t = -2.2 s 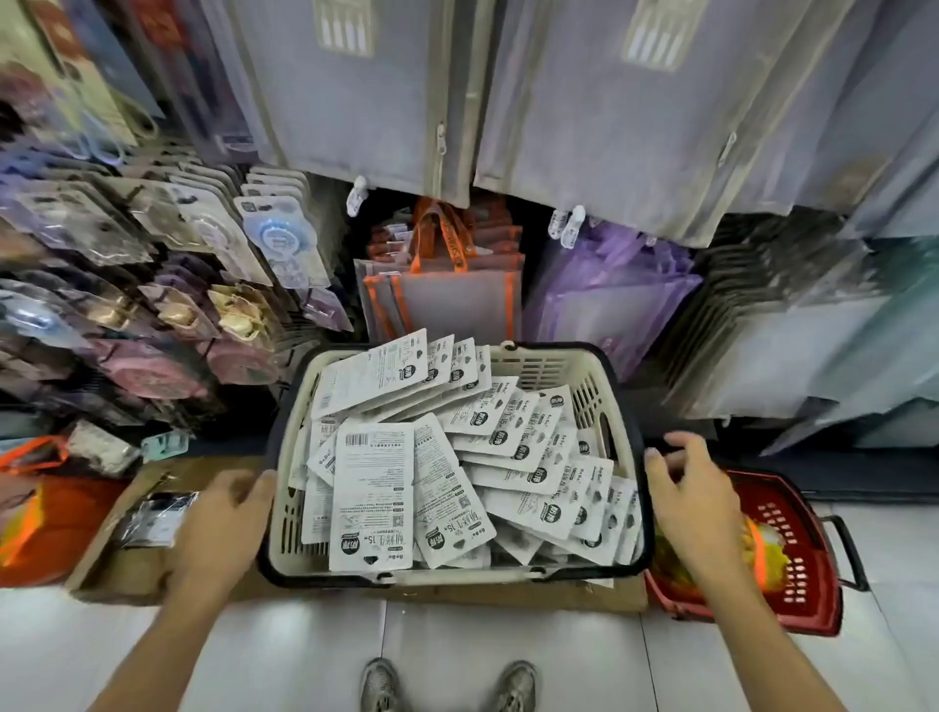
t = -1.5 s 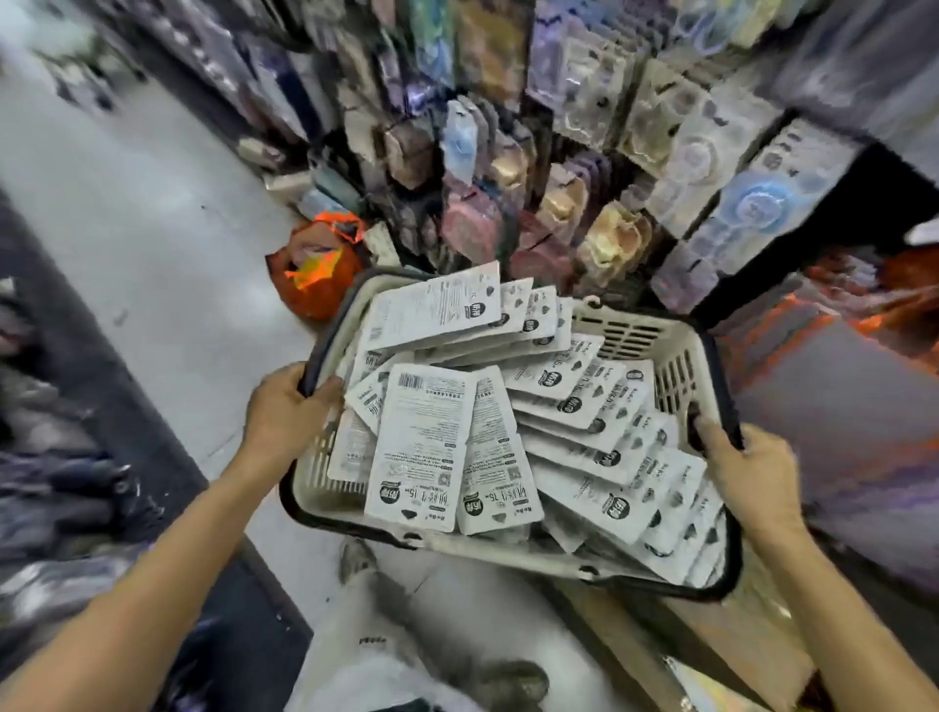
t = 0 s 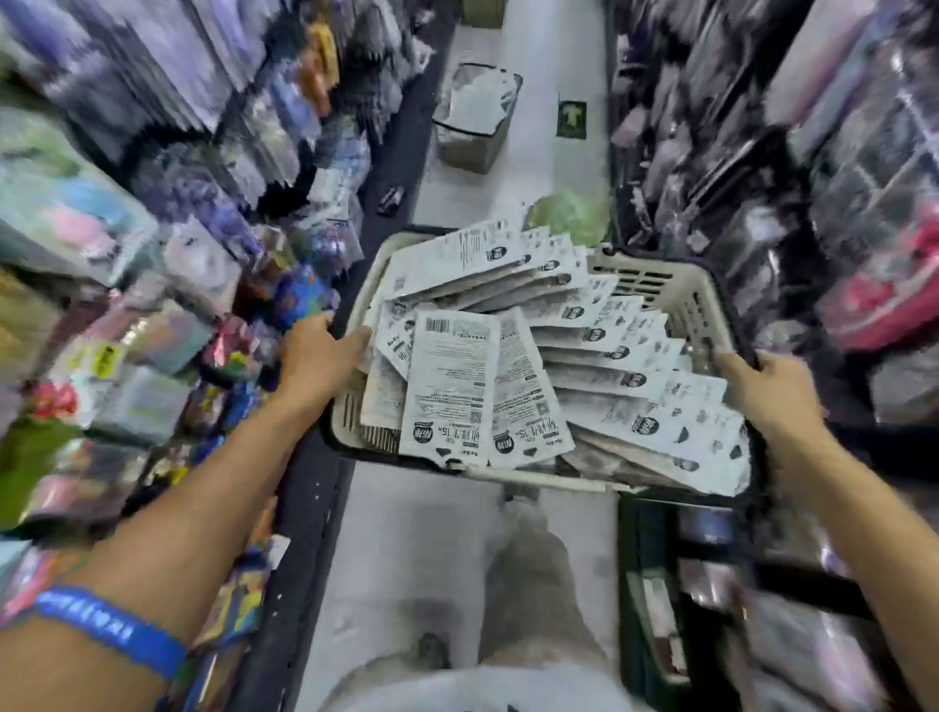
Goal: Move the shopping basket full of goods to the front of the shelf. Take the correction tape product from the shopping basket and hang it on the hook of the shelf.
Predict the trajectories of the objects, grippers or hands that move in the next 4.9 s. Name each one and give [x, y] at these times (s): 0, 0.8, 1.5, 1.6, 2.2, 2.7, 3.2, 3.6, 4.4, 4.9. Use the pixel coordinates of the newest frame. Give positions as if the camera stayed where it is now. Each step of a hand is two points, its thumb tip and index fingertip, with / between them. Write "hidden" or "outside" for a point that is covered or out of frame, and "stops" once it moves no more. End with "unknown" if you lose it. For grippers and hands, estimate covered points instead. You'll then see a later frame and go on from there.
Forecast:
beige shopping basket with black rim: [540, 367] outside outside outside [458, 192] [454, 220] stops
left hand: [370, 324]/[353, 331] outside [429, 12]/[431, 21] [436, 36]/[438, 47] [446, 234]/[447, 242] [451, 261]/[451, 271] [455, 229]/[439, 234] [439, 233]/[415, 234] [434, 210]/[411, 215] [440, 190]/[414, 192]
right hand: [716, 351]/[721, 381] outside outside outside [455, 150]/[462, 154] [455, 176]/[458, 179] [455, 189]/[441, 185] [438, 204]/[413, 206] [418, 203]/[415, 206] [411, 175]/[403, 170]

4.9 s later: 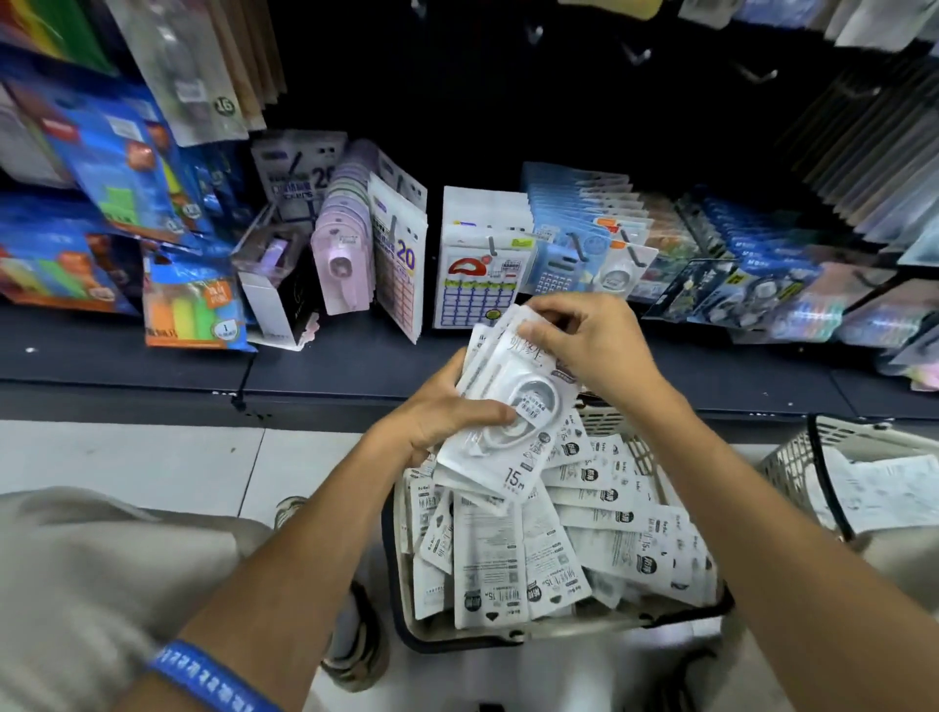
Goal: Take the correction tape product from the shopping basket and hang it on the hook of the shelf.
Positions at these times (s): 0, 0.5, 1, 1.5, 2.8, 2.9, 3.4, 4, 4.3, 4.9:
white correction tape pack: [511, 408] [457, 94] [255, 74] outside hidden hidden hidden hidden hidden hidden
white correction tape pack: hidden [344, 124] outside [91, 7] outside outside hidden hidden hidden hidden
white correction tape pack: hidden hidden hidden hidden [176, 77] [206, 65] [262, 70] outside hidden hidden
white correction tape pack: hidden hidden hidden hidden hidden [170, 154] [146, 134] [239, 140] [289, 113] [300, 72]
left hand: [512, 418]/[503, 356] [396, 143]/[371, 120] [44, 8]/outside [181, 44]/[110, 19] [163, 5]/[160, 12] outside/[144, 11] [80, 31]/outside [162, 47]/outside [203, 79]/outside [215, 92]/[146, 9]
right hand: [525, 319]/[535, 297] [453, 167]/[464, 151] [300, 110]/[289, 104] [208, 106]/[238, 98] [229, 103]/[228, 116] [253, 86]/[253, 112] [290, 83]/[291, 105] [252, 116]/[252, 24] [300, 94]/[279, 33] [295, 170]/[301, 87]

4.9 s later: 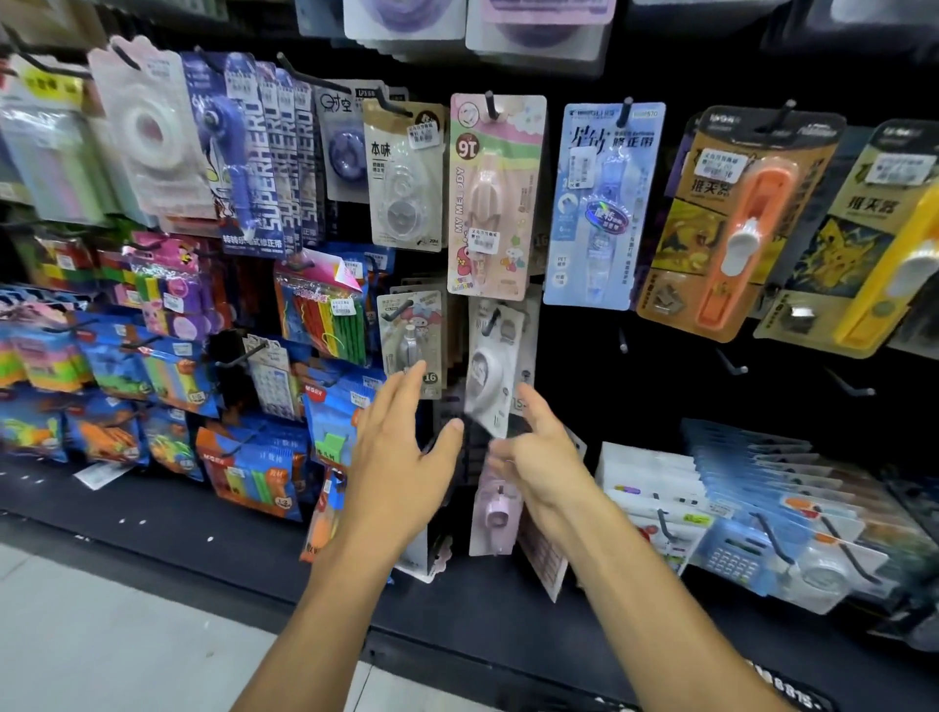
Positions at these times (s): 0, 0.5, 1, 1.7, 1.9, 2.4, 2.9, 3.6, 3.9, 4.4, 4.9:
white correction tape pack: hidden hidden hidden hidden hidden hidden outside [623, 648] [593, 701] [566, 563] [469, 395]
white correction tape pack: hidden hidden hidden hidden hidden hidden hidden outside outside [536, 673] [448, 518]
left hand: [454, 415]/[420, 355] outside outside outside/[540, 683] outside outside/[557, 678] [550, 645]/[531, 538] [565, 563]/[610, 610] [557, 654]/[577, 660] [562, 547]/[560, 539] [438, 491]/[424, 431]
right hand: [494, 461]/[508, 388] outside outside outside outside [614, 700]/outside outside [616, 546]/[604, 548] [560, 563]/[547, 557] [533, 599]/[573, 516] [513, 430]/[499, 428]

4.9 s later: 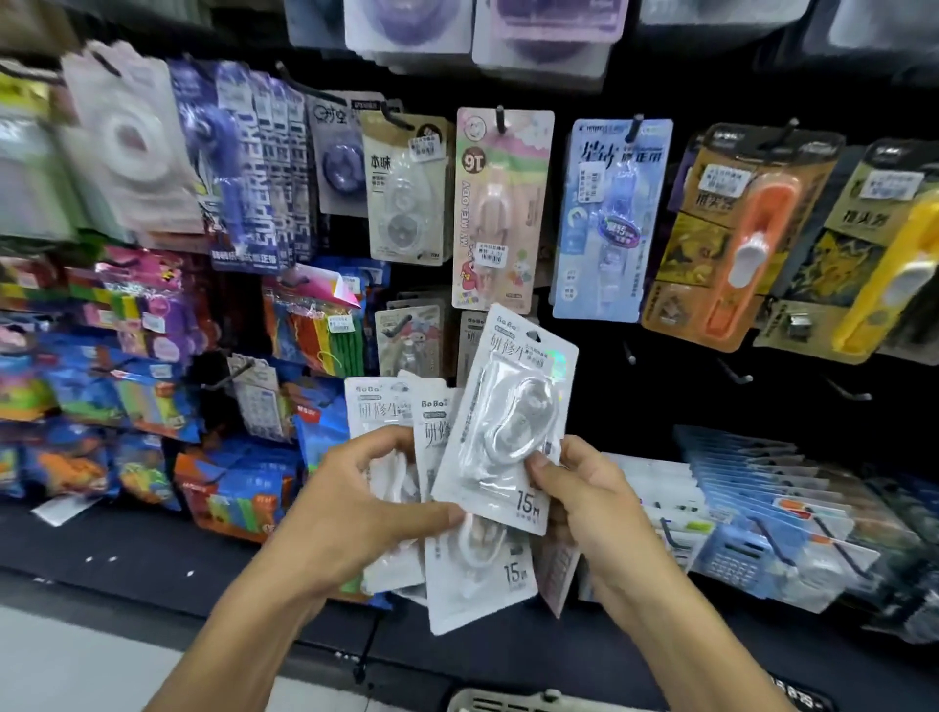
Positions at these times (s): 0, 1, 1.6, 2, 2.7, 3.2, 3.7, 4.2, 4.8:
white correction tape pack: [508, 418] [483, 339] [483, 339] hidden hidden hidden hidden hidden hidden
white correction tape pack: [472, 543] [417, 445] [485, 451] [494, 388] [494, 388] hidden hidden hidden hidden
white correction tape pack: [384, 470] [321, 420] [342, 423] [387, 417] [502, 424] [519, 349] [519, 349] hidden hidden
white correction tape pack: hidden hidden [391, 392] [442, 386] [345, 392] [452, 396] [488, 422] [487, 421] [495, 377]
left hand: [462, 517]/[444, 453] [394, 451]/[381, 405] [362, 408]/[284, 293] [408, 429]/[365, 343] [375, 393]/[347, 326] [461, 403]/[436, 343] [413, 413]/[390, 353] [417, 433]/[393, 355] [491, 543]/[482, 482]
right hand: [530, 448]/[515, 445] [466, 466]/[477, 432] [494, 428]/[500, 419] [504, 399]/[542, 384] [501, 421]/[513, 410] [474, 445]/[489, 389] [514, 469]/[512, 410] [505, 466]/[502, 411] [554, 588]/[536, 541]

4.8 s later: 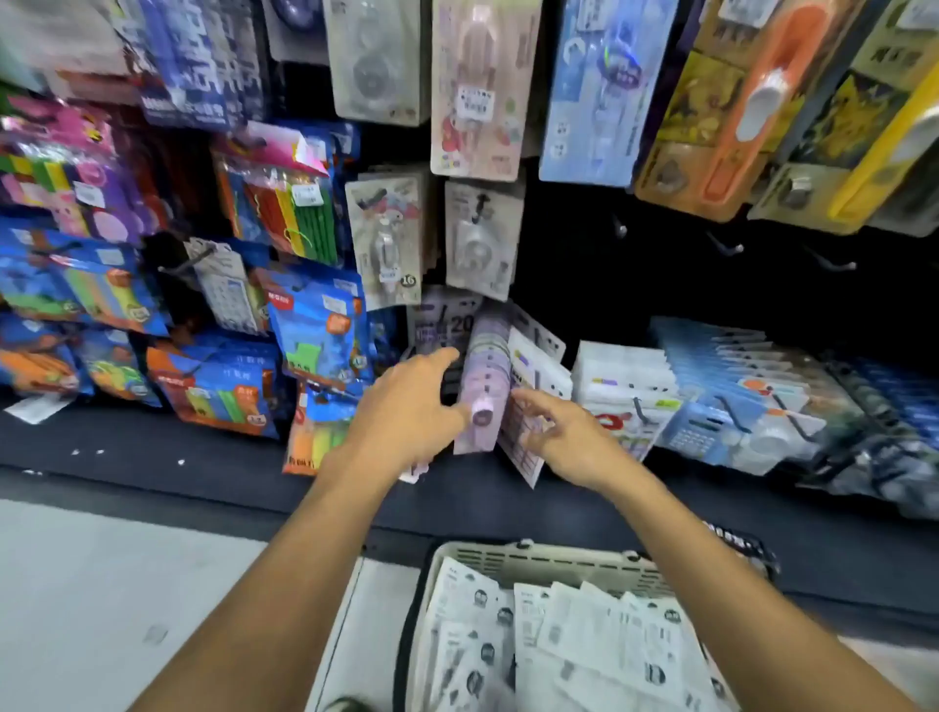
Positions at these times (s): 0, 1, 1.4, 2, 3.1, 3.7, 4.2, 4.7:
white correction tape pack: hidden hidden hidden hidden hidden hidden [620, 658] [599, 671]
white correction tape pack: hidden hidden hidden hidden [628, 634] [559, 633] [540, 628] [547, 649]
left hand: [473, 416]/[465, 362] [583, 638]/[577, 593] [574, 584]/[550, 558] [608, 606]/[600, 567] [605, 589]/[605, 601] [563, 640]/[556, 616] [546, 635]/[533, 606] [563, 662]/[529, 618]
right hand: [532, 456]/[516, 418] [679, 665]/[645, 624] outside [656, 625]/[661, 615] [647, 563]/[652, 561] [617, 698]/[638, 663] [623, 645]/[637, 672] [569, 684]/[575, 682]

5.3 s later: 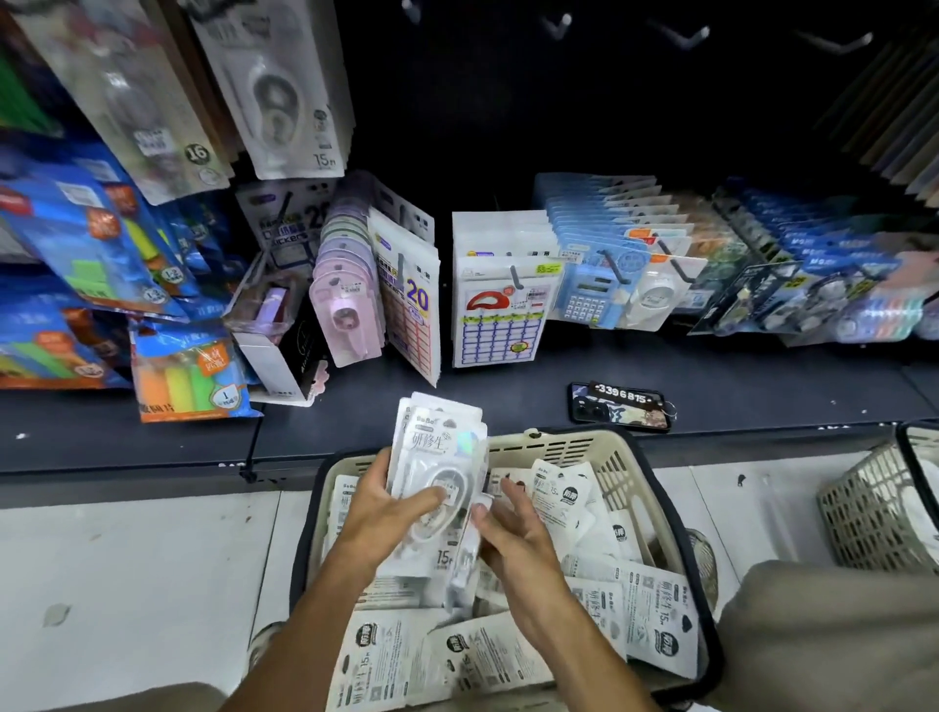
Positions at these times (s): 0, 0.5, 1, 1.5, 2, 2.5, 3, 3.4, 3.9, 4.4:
white correction tape pack: [469, 551] [207, 269] [54, 46] outside outside outside hidden hidden hidden hidden
white correction tape pack: [436, 487] outside outside [22, 93] [89, 88] [191, 111] outside outside hidden hidden
white correction tape pack: hidden hidden hidden hidden [25, 149] outside outside [211, 131] hidden hidden
white correction tape pack: hidden hidden hidden hidden hidden hidden outside outside [150, 101] [231, 107]
left hand: [444, 497]/[426, 462] [34, 149]/[15, 129] outside [12, 32]/[54, 64] [61, 99]/[86, 86] outside outside outside [119, 91]/[138, 78] [115, 142]/outside
right hand: [467, 513]/[496, 474] [308, 284]/[319, 244] [214, 80]/[248, 71] [77, 98]/[152, 66] [89, 109]/[166, 75] [212, 124]/[224, 54] outside/[54, 69] [196, 110]/[239, 40] [138, 135]/[169, 49] [243, 144]/[247, 53]

